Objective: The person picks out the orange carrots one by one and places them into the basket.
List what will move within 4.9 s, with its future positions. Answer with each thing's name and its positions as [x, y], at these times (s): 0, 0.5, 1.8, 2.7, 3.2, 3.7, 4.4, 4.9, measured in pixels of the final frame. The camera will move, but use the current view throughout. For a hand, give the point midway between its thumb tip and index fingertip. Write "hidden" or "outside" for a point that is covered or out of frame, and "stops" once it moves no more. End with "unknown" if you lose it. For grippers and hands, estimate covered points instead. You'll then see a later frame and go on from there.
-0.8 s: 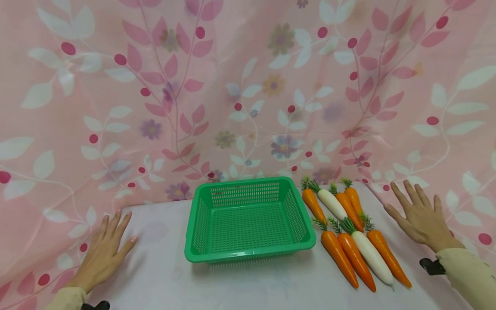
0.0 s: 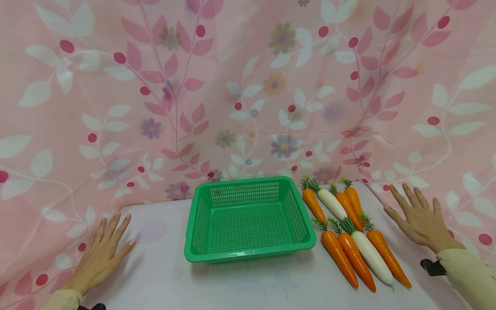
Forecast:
orange carrot: [313, 203] [313, 203] [313, 203] [313, 203] [311, 204] [311, 203] [307, 190] [306, 179]
left hand: [127, 230] [129, 229] [190, 226] stops
right hand: [389, 199] [392, 201] [318, 203] [308, 198] [304, 198] [304, 195] [307, 181] [306, 168]

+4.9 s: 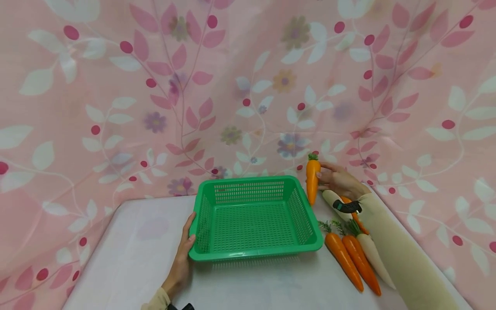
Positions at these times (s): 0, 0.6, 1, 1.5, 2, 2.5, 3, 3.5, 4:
orange carrot: [312, 179] [279, 187] [261, 193] [244, 204] [230, 215] [224, 220] [223, 224] stops
right hand: [313, 169] [280, 176] [264, 183] [246, 192] [232, 203] [225, 209] [223, 212] stops

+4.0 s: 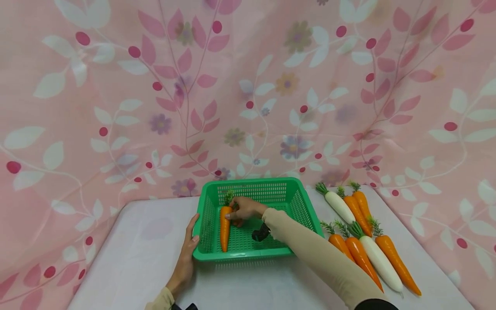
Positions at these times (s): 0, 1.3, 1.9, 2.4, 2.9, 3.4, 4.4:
right hand: [225, 214] [224, 215] [238, 204] [283, 177] [325, 183] [343, 193] [349, 202]

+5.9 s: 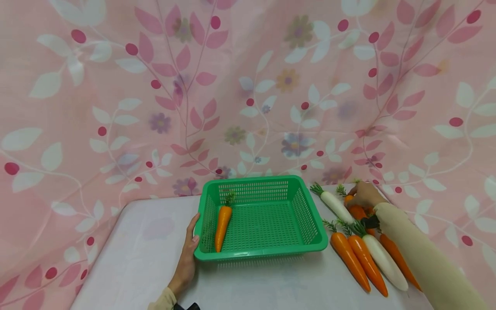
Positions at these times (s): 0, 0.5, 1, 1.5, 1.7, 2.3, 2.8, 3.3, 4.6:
orange carrot: [357, 212] [356, 200] [342, 191] [322, 189] [317, 188] [293, 191] [266, 200] [247, 209] [238, 227]
right hand: [347, 203] [349, 185] [341, 174] [320, 172] [314, 170] [290, 173] [263, 182] [244, 192] [236, 210]

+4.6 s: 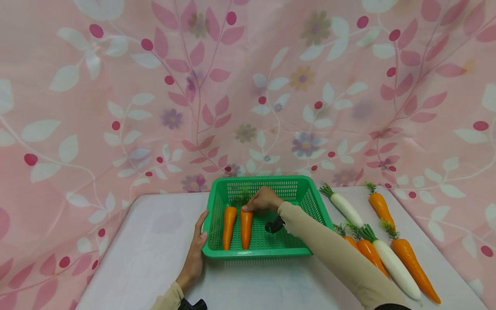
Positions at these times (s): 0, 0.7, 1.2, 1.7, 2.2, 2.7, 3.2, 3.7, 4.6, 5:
right hand: [244, 209] [243, 211] [243, 211] [242, 213] [252, 203] [286, 183] [339, 173] [368, 190] [379, 203] [379, 204]

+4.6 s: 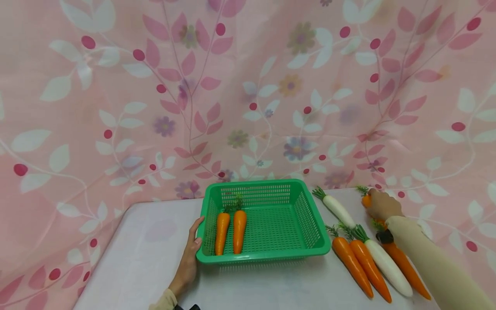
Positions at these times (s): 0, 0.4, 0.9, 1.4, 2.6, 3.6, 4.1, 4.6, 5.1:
orange carrot: [373, 210] [372, 210] [373, 210] [374, 210] [346, 197] [314, 196] [287, 206] [274, 212] [269, 219]
right hand: [369, 203] [369, 205] [369, 204] [370, 201] [345, 186] [312, 181] [288, 190] [275, 197] [269, 204]

